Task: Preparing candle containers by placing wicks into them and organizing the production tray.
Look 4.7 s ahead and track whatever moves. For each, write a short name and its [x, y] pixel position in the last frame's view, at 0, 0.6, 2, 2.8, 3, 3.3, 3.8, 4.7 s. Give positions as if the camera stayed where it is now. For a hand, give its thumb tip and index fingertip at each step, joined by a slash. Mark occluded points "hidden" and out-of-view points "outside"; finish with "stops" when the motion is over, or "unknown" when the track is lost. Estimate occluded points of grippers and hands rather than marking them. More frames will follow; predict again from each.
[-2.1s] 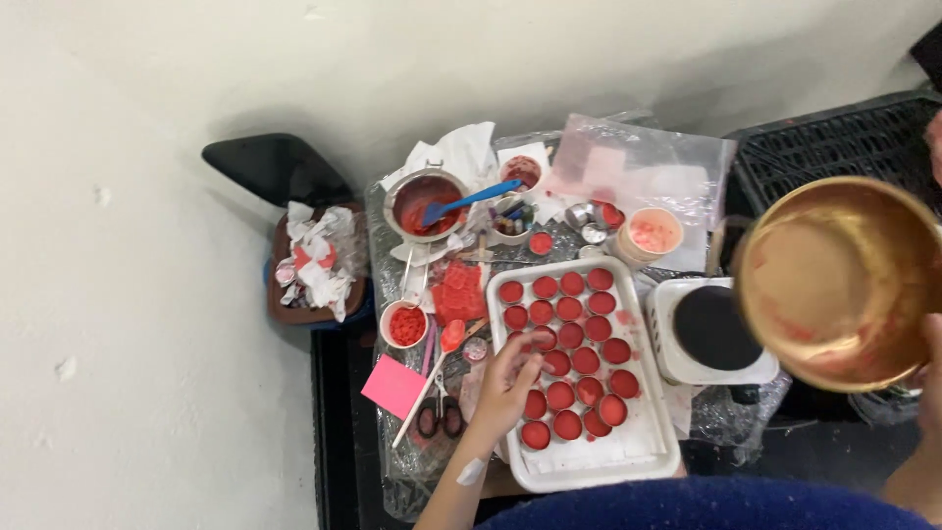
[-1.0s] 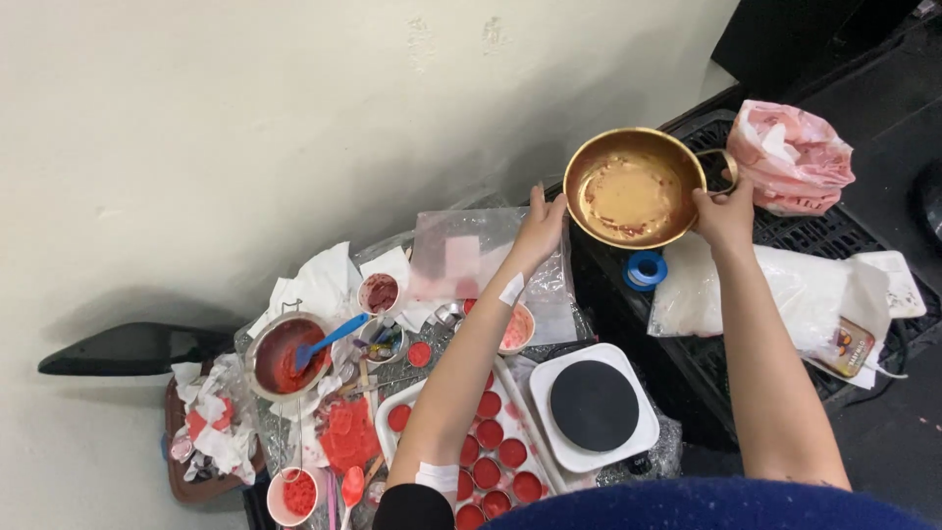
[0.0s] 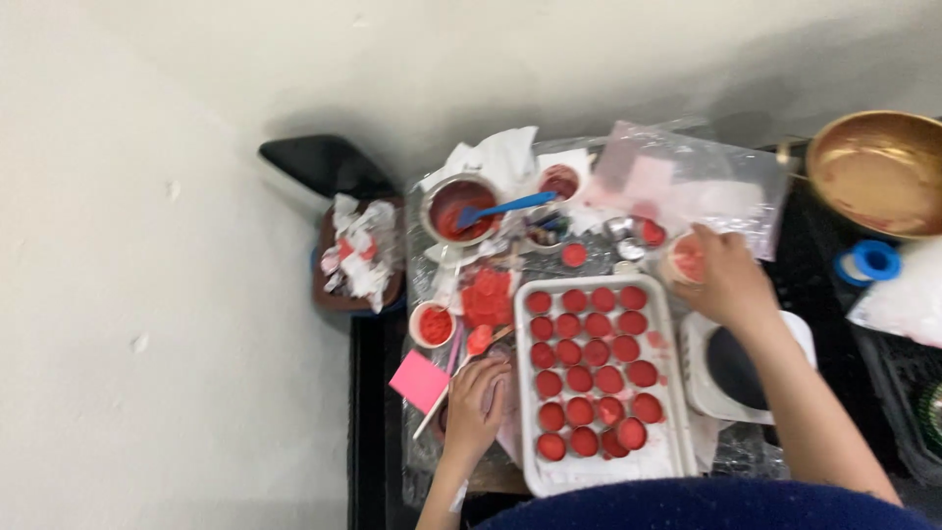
gold two-handled pot: [883, 174] [883, 174] [883, 174] [883, 174] [883, 174] [883, 174] [883, 174] [853, 189]
white plastic spoon coated in red wax: [462, 365] [457, 368] [437, 372] [439, 380] [438, 383] [454, 367] [708, 276] [723, 172]
thin metal pick tool: hidden hidden hidden [459, 379] [455, 389] [513, 363] [873, 330] hidden
left hand: [501, 380]/[505, 366] [471, 378]/[471, 351] [437, 371]/[427, 360] [426, 365]/[437, 357] [427, 368]/[439, 360] [457, 370]/[461, 358] [731, 286]/[729, 263] [740, 171]/[736, 164]
right hand: [671, 287]/[698, 221] [502, 331]/[472, 298] [457, 382]/[457, 360] [471, 374]/[462, 370] [462, 380]/[454, 375] [522, 368]/[515, 369] [890, 326]/[862, 321] outside

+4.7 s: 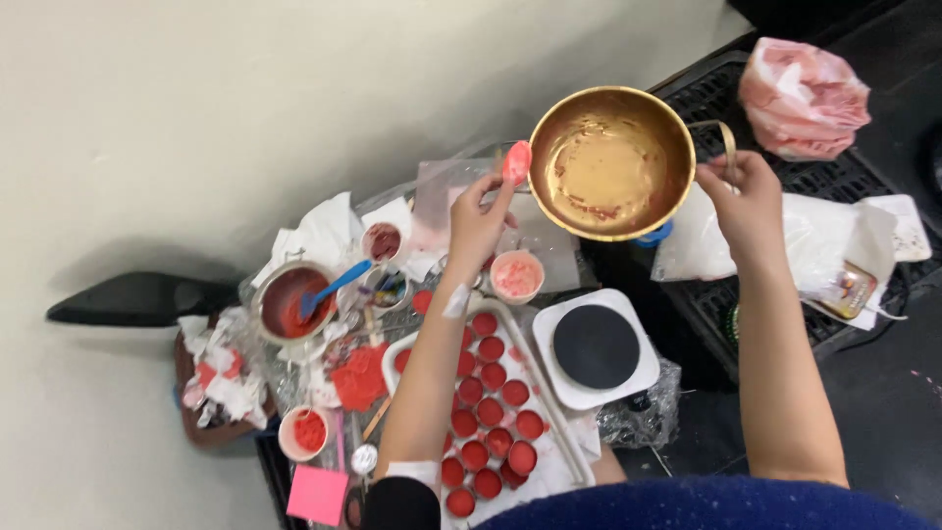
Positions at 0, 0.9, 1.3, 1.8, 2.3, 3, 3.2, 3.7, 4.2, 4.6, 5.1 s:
gold two-handled pot: [611, 163] [407, 436] [389, 453] stops
white plastic spoon coated in red wax: [503, 187] [339, 470] [418, 437] [414, 452] [418, 439] [418, 443] [418, 445] [412, 454] [406, 438] [406, 437] [416, 441]
thin metal pick tool: hidden hidden [444, 449] [449, 445] [451, 426] [464, 421] [465, 420] [461, 416] [445, 411] [441, 416] [457, 429]
left hand: [508, 186]/[507, 179] [346, 457]/[328, 432] [414, 432]/[418, 401] [424, 452]/[426, 448] [425, 436]/[429, 413] [423, 436]/[426, 419] [421, 443]/[422, 423] [416, 448]/[418, 429] [409, 433]/[407, 414] [408, 433]/[411, 413] [418, 439]/[423, 415]
right hand: [699, 171]/[713, 163] [517, 394]/[533, 362] [452, 455]/[428, 437] [437, 454]/[431, 445] [449, 432]/[436, 427] [442, 434]/[432, 428] [439, 431]/[433, 424] [439, 428]/[431, 421] [439, 418]/[426, 403] [439, 423]/[424, 407] [442, 436]/[433, 423]

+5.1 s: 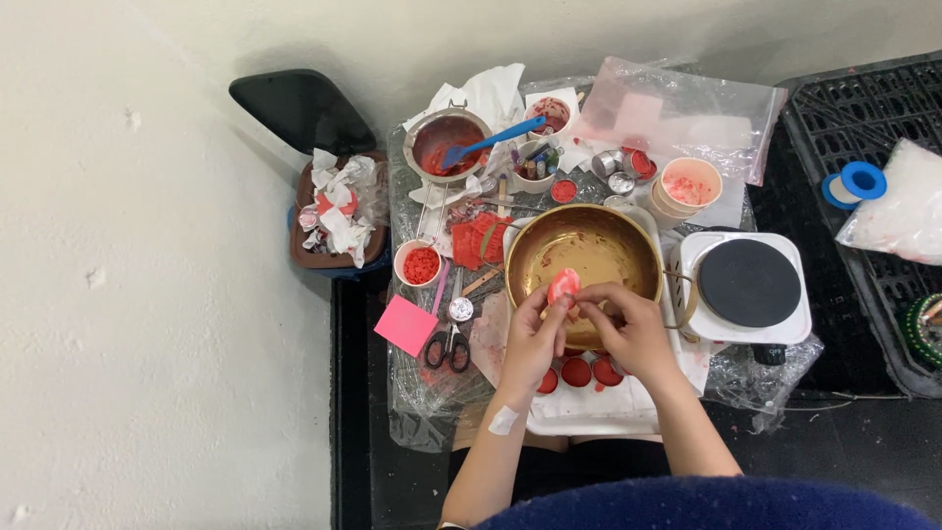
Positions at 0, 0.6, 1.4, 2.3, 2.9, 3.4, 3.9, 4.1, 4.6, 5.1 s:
white plastic spoon coated in red wax: [558, 305] [555, 309] [602, 344] [556, 308] [554, 315] [549, 310] [558, 316] [558, 318] stops
thin metal pick tool: [603, 306] [603, 309] hidden [599, 309] [596, 305] [590, 302] [601, 293] [601, 296] [607, 295] [621, 280]
left hand: [565, 301]/[569, 286] [565, 303]/[569, 291] [623, 348]/[624, 325] [561, 306]/[553, 279] [549, 296]/[560, 268] [543, 296]/[546, 264] [558, 304]/[556, 272] [558, 303]/[559, 273] [563, 303]/[571, 276] [560, 300]/[574, 277]
right hand: [586, 308]/[582, 294] [576, 307]/[580, 297] [594, 300]/[596, 279] [580, 311]/[582, 296] [570, 307]/[569, 296] [563, 303]/[561, 290] [567, 295]/[567, 284] [572, 296]/[569, 284] [576, 295]/[575, 283] [587, 293]/[590, 274]

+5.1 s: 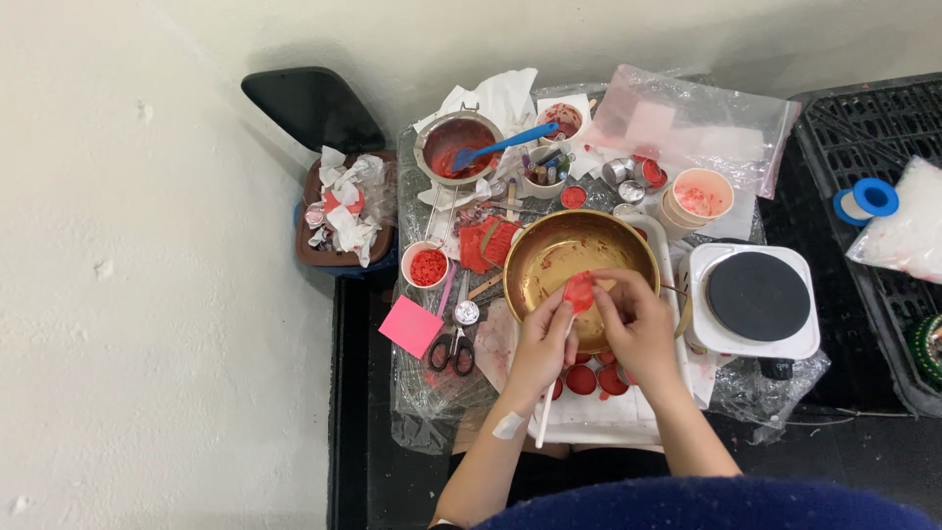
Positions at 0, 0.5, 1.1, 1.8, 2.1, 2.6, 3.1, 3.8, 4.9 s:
white plastic spoon coated in red wax: [567, 328] [552, 344] [550, 336] [561, 327] [557, 331] [558, 328] [558, 329] [553, 330] [556, 346]
thin metal pick tool: [630, 286] [614, 295] [616, 283] [611, 299] [608, 304] [601, 315] [601, 317] [629, 303] [614, 303]
left hand: [569, 304]/[582, 281] [563, 312]/[579, 303] [555, 308]/[571, 292] [561, 308]/[566, 284] [553, 309]/[558, 286] [554, 301]/[564, 281] [552, 303]/[565, 282] [547, 300]/[563, 281] [561, 319]/[573, 292]
right hand: [596, 297]/[599, 278] [577, 302]/[579, 288] [597, 290]/[585, 271] [594, 302]/[588, 291] [585, 308]/[579, 296] [580, 319]/[573, 306] [577, 317]/[574, 307] [607, 299]/[613, 294] [588, 304]/[587, 283]

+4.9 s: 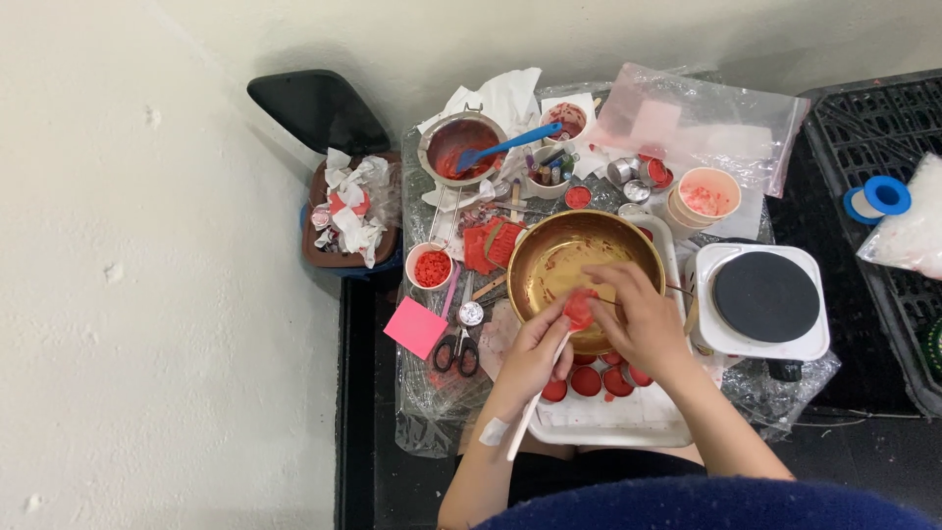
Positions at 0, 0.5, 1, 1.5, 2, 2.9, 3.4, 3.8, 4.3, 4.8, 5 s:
white plastic spoon coated in red wax: [559, 346] [565, 339] [565, 349] [569, 345] [581, 352] [570, 345] [572, 335] [479, 348] [561, 275] [509, 287] [471, 320]
thin metal pick tool: [618, 303] [618, 306] [614, 306] [617, 307] [626, 301] [656, 291] [652, 287] [656, 333] [666, 388] [669, 371] [661, 329]
metal tealight cup with red wax: [640, 372] [640, 372] [640, 372] [640, 372] [640, 372] [640, 372] [640, 372] [640, 372] [643, 373] [633, 353] [610, 316]
left hand: [565, 319]/[577, 292] [569, 307]/[582, 287] [570, 316]/[579, 299] [574, 313]/[584, 294] [583, 321]/[595, 298] [559, 314]/[560, 316] [573, 341]/[581, 321] [483, 351]/[483, 339] [583, 286]/[563, 283] [541, 296]/[531, 296] [485, 326]/[468, 307]
right hand: [592, 304]/[590, 283] [597, 308]/[593, 299] [586, 309]/[580, 294] [594, 311]/[590, 302] [602, 304]/[598, 291] [612, 293]/[614, 285] [621, 284]/[624, 277] [635, 337]/[636, 320] [630, 390]/[658, 353] [627, 373]/[630, 332] [624, 326]/[612, 295]

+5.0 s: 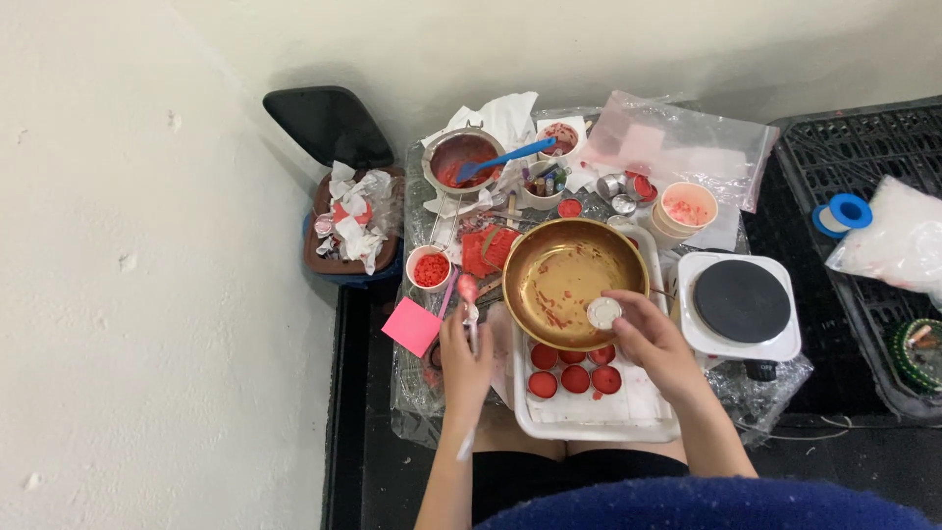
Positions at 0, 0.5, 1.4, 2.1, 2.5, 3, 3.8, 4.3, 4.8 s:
thin metal pick tool: [651, 327] [636, 321] [630, 284] [624, 289] [622, 291] [623, 289] [628, 290] [625, 287] [619, 289]
metal tealight cup with red wax: [603, 314] [576, 297] [570, 269] [559, 279] [560, 291] [560, 291] [564, 273] [561, 269] [554, 269]
left hand: [484, 324]/[469, 307] [583, 319]/[568, 276] [558, 263]/[579, 252] [545, 264]/[568, 269] [554, 272]/[572, 287] [550, 268]/[571, 280] [547, 264]/[572, 248] [554, 276]/[572, 251] [550, 272]/[563, 256]
right hand: [616, 324]/[605, 296] [594, 302]/[578, 284] [592, 274]/[589, 261] [585, 283]/[584, 278] [583, 289]/[581, 285] [585, 282]/[583, 278] [583, 279]/[588, 275] [585, 281]/[585, 272] [574, 289]/[573, 277]

